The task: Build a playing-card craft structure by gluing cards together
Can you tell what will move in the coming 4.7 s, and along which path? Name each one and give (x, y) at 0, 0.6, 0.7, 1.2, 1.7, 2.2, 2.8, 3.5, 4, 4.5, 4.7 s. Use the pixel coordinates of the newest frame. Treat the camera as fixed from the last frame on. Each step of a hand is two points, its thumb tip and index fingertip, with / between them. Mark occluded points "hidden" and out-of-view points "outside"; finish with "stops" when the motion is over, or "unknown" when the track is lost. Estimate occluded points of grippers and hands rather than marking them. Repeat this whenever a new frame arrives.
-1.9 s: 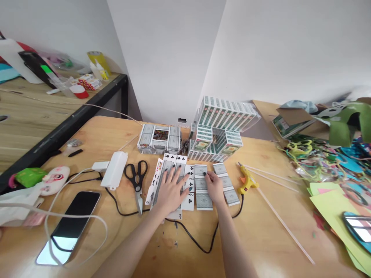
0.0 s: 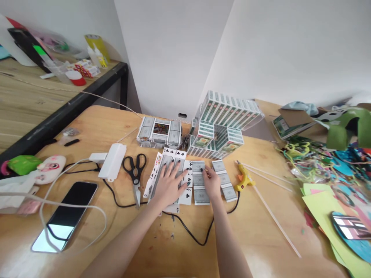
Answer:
right hand: (204, 170)/(203, 166) (198, 175)/(203, 166) (198, 175)/(202, 167) (198, 175)/(201, 166) (199, 174)/(201, 164) (198, 174)/(200, 166) (196, 175)/(200, 165) (197, 173)/(199, 165) (196, 173)/(199, 164) (196, 175)/(199, 165) (196, 180)/(200, 168)

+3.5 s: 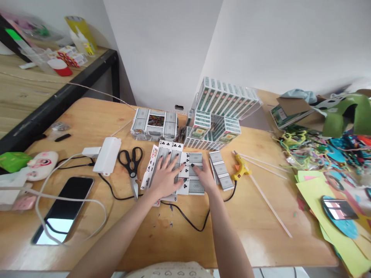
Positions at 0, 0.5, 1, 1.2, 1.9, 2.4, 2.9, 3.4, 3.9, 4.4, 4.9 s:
left hand: (184, 179)/(186, 165) (184, 180)/(186, 165) (184, 182)/(187, 164) (185, 180)/(187, 164) (182, 196)/(189, 174) (183, 195)/(188, 174) (185, 194)/(187, 170) (184, 194)/(187, 171) (184, 192)/(187, 171) (176, 172)/(178, 158) (177, 173)/(179, 158)
right hand: (194, 165)/(195, 157) (193, 165)/(195, 156) (193, 166)/(196, 157) (193, 171)/(197, 160) (194, 175)/(193, 169) (194, 178)/(191, 175) (195, 177)/(191, 181) (198, 169)/(202, 161) (197, 169)/(200, 161) (197, 165)/(201, 156) (193, 165)/(197, 156)

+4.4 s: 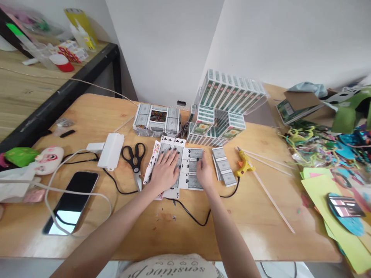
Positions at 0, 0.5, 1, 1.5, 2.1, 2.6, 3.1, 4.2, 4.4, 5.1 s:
strip of three grey-backed cards: (196, 169) (195, 169) (194, 168) (194, 169) (193, 169) (192, 169) (191, 169) (188, 168) (188, 168) (182, 167)
left hand: (179, 168)/(180, 154) (179, 169)/(181, 154) (182, 171)/(184, 158) (182, 175)/(184, 158) (183, 174)/(184, 158) (177, 167)/(181, 155) (179, 166)/(183, 153) (179, 166)/(182, 153) (178, 166)/(182, 154) (178, 169)/(183, 155)
right hand: (199, 161)/(203, 152) (196, 161)/(200, 152) (195, 160)/(202, 151) (196, 162)/(203, 153) (196, 162)/(202, 154) (197, 162)/(202, 153) (194, 162)/(201, 152) (187, 168)/(198, 156) (187, 167)/(198, 155) (181, 168)/(186, 150)

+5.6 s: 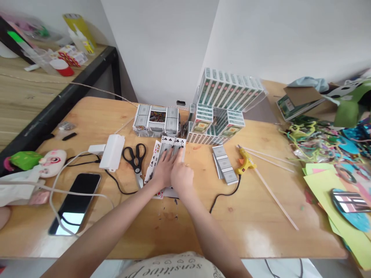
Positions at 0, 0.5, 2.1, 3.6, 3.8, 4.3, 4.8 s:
large panel of glued playing cards: (168, 168) (168, 168) (183, 166) (180, 168) stops
strip of three grey-backed cards: (180, 167) (187, 167) (167, 170) (160, 165) stops
strip of three grey-backed cards: (225, 164) (225, 164) (225, 164) (212, 171) (212, 171) (210, 171) (209, 169)
left hand: (179, 171)/(183, 154) (180, 166)/(184, 155) (199, 187)/(202, 179) (192, 167)/(193, 156) (192, 167)/(193, 155) (196, 169)/(193, 156) unknown
right hand: (179, 167)/(183, 149) (187, 162)/(195, 152) (168, 160)/(164, 165) (211, 161)/(211, 159) (211, 161)/(211, 159) (210, 162)/(211, 153) (209, 159)/(210, 149)

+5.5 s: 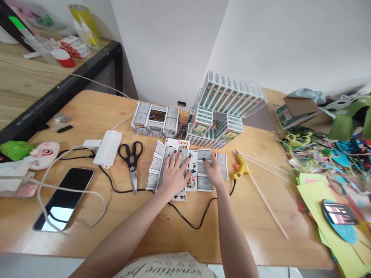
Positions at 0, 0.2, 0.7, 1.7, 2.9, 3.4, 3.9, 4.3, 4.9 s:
left hand: (191, 172)/(190, 158) (192, 172)/(190, 158) (191, 172)/(191, 159) (190, 171)/(193, 160) (191, 172)/(194, 163) (193, 176)/(196, 168) stops
right hand: (205, 160)/(205, 152) (205, 162)/(205, 152) (205, 161)/(204, 152) (205, 160)/(205, 152) (204, 160)/(204, 153) (203, 160)/(203, 154) (202, 167)/(205, 157) (200, 177)/(203, 166) (200, 177)/(203, 167)

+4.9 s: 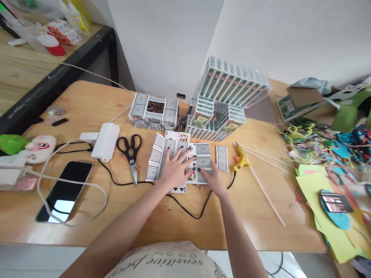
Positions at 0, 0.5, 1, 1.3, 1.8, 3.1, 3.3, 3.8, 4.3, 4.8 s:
strip of three grey-backed cards: (203, 164) (204, 163) (202, 164) (202, 164) (197, 163) (194, 163) (194, 164) (193, 162) (188, 161) (189, 161)
left hand: (193, 169)/(196, 158) (192, 168)/(196, 159) (188, 164)/(189, 151) (186, 162)/(187, 150) stops
right hand: (200, 169)/(203, 159) (200, 170)/(202, 160) (204, 162)/(204, 155) (205, 155)/(207, 145) (200, 154)/(204, 146) (198, 154)/(203, 147) (198, 154)/(203, 147) (193, 155)/(197, 141) (188, 154)/(190, 140) (190, 150)/(193, 141)

